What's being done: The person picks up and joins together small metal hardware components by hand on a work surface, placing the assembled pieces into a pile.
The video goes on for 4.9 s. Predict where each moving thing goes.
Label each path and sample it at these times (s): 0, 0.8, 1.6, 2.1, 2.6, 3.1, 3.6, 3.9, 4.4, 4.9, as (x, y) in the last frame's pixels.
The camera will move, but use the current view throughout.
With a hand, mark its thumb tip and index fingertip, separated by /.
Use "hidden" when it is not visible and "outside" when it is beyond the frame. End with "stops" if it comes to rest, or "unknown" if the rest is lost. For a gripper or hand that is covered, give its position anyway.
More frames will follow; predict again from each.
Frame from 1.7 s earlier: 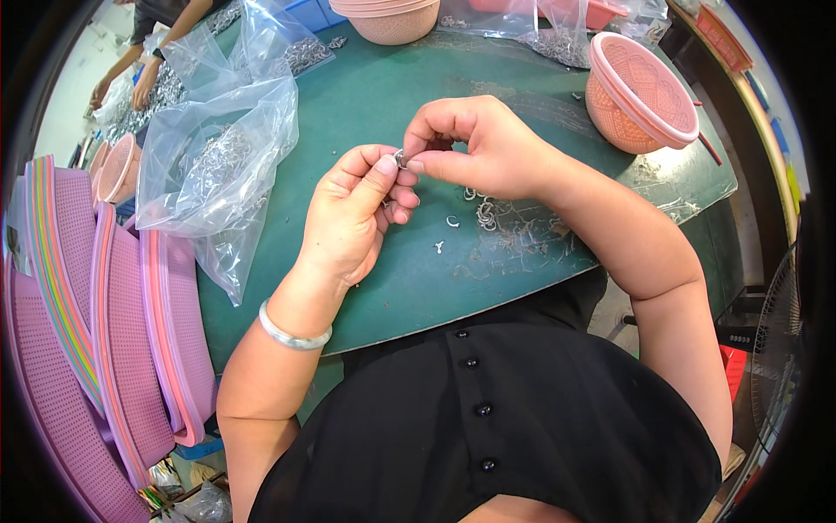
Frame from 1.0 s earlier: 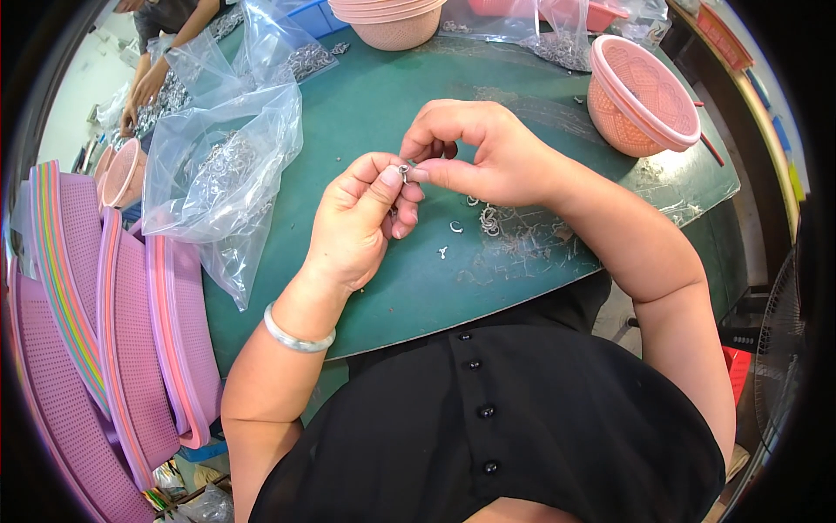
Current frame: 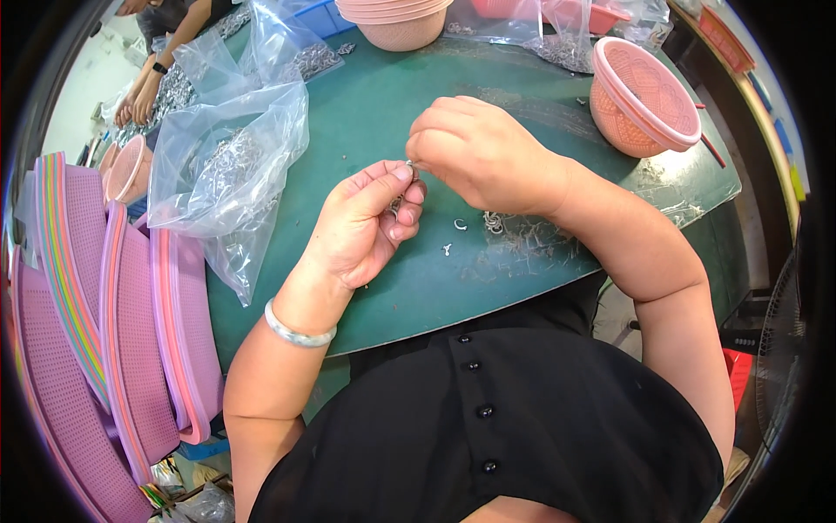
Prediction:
handful of small metal parts: (400, 194) (402, 157) (404, 161) (403, 167) (379, 189) (386, 192) (394, 200) (400, 205) (413, 183) (410, 168)
left hand: (403, 164)/(414, 174) (400, 163)/(403, 161) (406, 168)/(405, 165) (407, 165)/(402, 169) (374, 161)/(379, 171) (386, 172)/(375, 183) (398, 181)/(405, 169) (404, 175)/(415, 183) (411, 176)/(415, 188) (412, 176)/(417, 173)
right hand: (430, 165)/(427, 154) (423, 175)/(423, 165) (436, 162)/(430, 157) (436, 168)/(436, 165) (437, 172)/(435, 169) (436, 167)/(434, 163) (438, 167)/(436, 163) (439, 176)/(443, 169) (432, 172)/(429, 167) (430, 162)/(428, 159)

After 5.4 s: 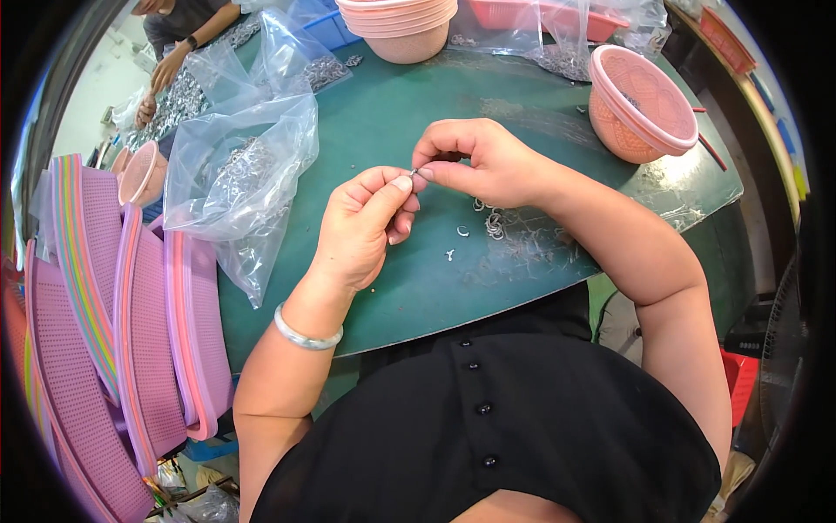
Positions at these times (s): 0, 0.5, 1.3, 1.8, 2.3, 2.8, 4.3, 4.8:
handful of small metal parts: (410, 178) (398, 210) (386, 209) (377, 206) (399, 207) (397, 201) (400, 205) (386, 198)
left hand: (404, 178)/(420, 183) (402, 179)/(420, 186) (391, 175)/(403, 189) (378, 177)/(372, 192) (407, 176)/(408, 176) (396, 170)/(402, 173) (393, 171)/(402, 181) (379, 177)/(380, 186)
right hand: (431, 173)/(423, 168) (430, 178)/(425, 175) (432, 158)/(428, 157) (443, 155)/(437, 149) (421, 168)/(421, 173) (471, 235)/(463, 219) (460, 250)/(459, 244) (461, 249)/(458, 242)

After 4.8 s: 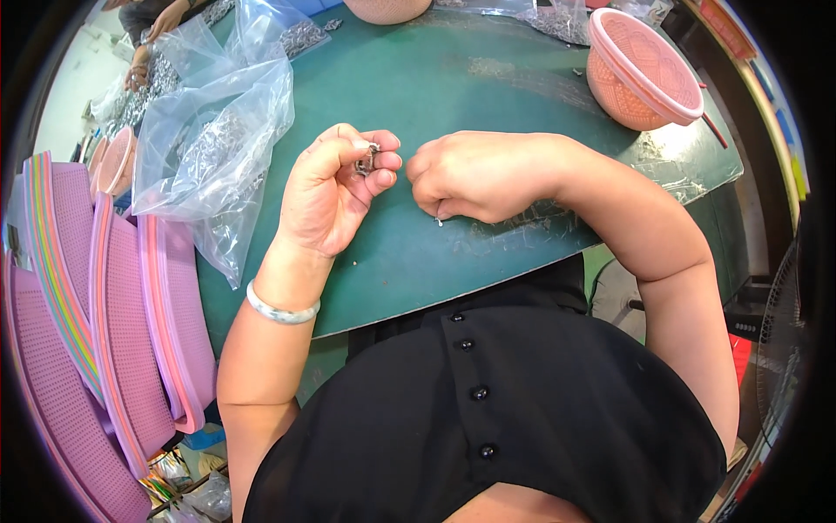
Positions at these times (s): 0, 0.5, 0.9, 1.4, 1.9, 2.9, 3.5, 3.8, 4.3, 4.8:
small Y-shaped metal piece: (439, 220) (413, 161) (411, 159) (431, 102) (428, 119) hidden hidden hidden hidden hidden
handful of small metal parts: (366, 162) (384, 191) (383, 191) (277, 127) hidden hidden hidden hidden hidden hidden
small clear plastic bag of metal parts: (196, 50) (196, 50) (196, 50) (196, 50) (196, 50) (196, 50) (196, 50) (219, 56) (198, 66) (158, 62)
left hand: (357, 140)/(359, 149) (400, 152)/(405, 160) (397, 156)/(403, 165) (272, 91)/(291, 85) (217, 143)/(220, 142) (246, 151)/(247, 130) (263, 160)/(254, 131) (273, 161)/(259, 127) (274, 167)/(257, 132) (181, 82)/(163, 72)
right hand: (450, 216)/(446, 208) (425, 156)/(426, 146) (420, 160)/(423, 146) (449, 104)/(450, 100) (447, 125)/(451, 120) (246, 20)/(256, 28) (259, 33)/(262, 34) (274, 23)/(279, 22) (256, 41)/(263, 38) (230, 108)/(230, 104)

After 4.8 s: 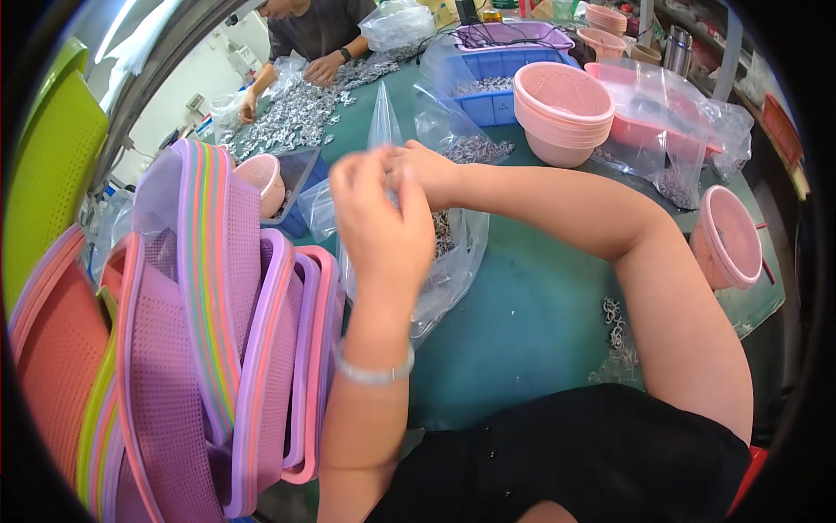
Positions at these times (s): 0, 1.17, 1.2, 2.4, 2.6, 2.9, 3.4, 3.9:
pile of metal half rings: (613, 320) (613, 320) (613, 320) (591, 323) (582, 314) (585, 315) (598, 320) (598, 320)
small clear plastic bag of metal parts: (384, 136) (406, 146) (405, 149) (481, 165) stops
left hand: (405, 170)/(384, 149) (365, 112)/(360, 100) (364, 110)/(359, 99) (557, 275)/(555, 270) (548, 295)/(546, 282) (563, 309)/(561, 295) (543, 298)/(542, 297) (553, 283)/(558, 279)
right hand: (401, 195)/(399, 190) (393, 111)/(395, 109) (392, 114)/(395, 112) (587, 310)/(581, 303) (588, 291)/(578, 285) (587, 307)/(583, 298) (589, 285)/(584, 277) (584, 279)/(582, 273)

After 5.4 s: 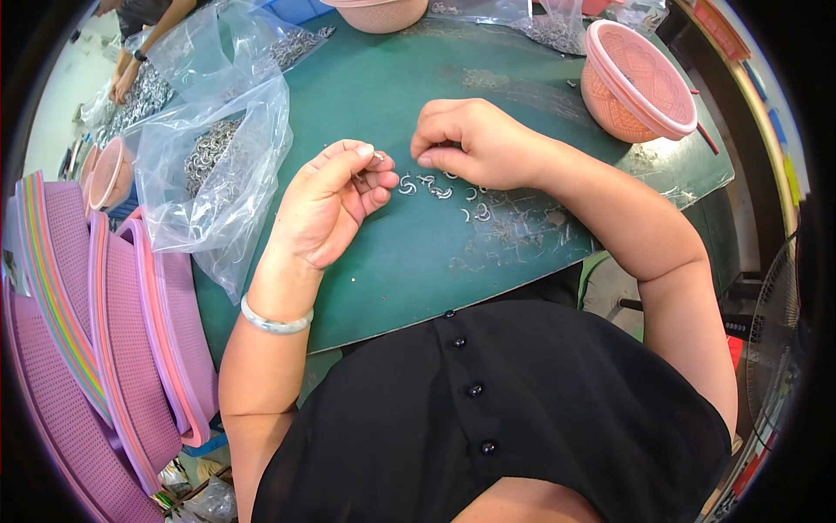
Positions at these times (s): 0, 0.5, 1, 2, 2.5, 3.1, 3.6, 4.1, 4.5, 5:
handful of metal half rings: (375, 158) (374, 178) (388, 194) (381, 184) (374, 183) (377, 191) (379, 193) (386, 187) (383, 192) (387, 198)
left hand: (365, 148)/(371, 153) (365, 158)/(377, 146) (391, 161)/(400, 169) (378, 150)/(383, 169) (367, 156)/(372, 165) (381, 161)/(394, 160) (384, 163)/(399, 161) (370, 142)/(408, 154) (384, 155)/(404, 161) (394, 160)/(408, 171)
right hand: (430, 160)/(425, 156) (427, 164)/(420, 161) (414, 158)/(406, 161) (421, 150)/(409, 141) (466, 172)/(463, 162) (455, 161)/(460, 155) (453, 158)/(456, 153) (435, 153)/(431, 146) (442, 167)/(443, 160) (426, 160)/(428, 159)

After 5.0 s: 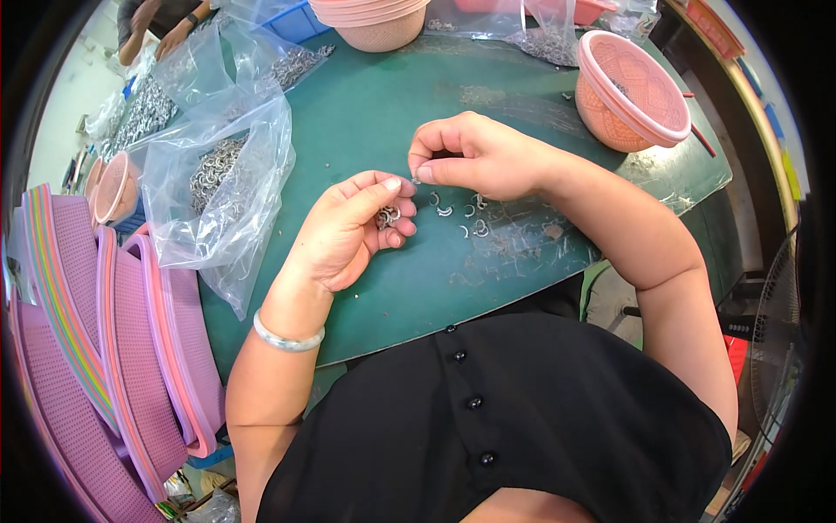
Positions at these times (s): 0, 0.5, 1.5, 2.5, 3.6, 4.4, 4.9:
handful of metal half rings: (387, 217) (391, 218) (347, 197) (364, 199) (379, 210) (354, 192) (369, 204)
left hand: (393, 180)/(407, 190) (397, 181)/(409, 193) (348, 164)/(366, 158) (360, 165)/(370, 169) (385, 175)/(391, 182) (345, 174)/(343, 188) (362, 172)/(382, 176)
right hand: (425, 179)/(426, 178) (426, 170)/(427, 168) (422, 191)/(416, 185) (446, 182)/(436, 176) (415, 165)/(402, 165) (424, 205)/(418, 197) (410, 165)/(409, 171)

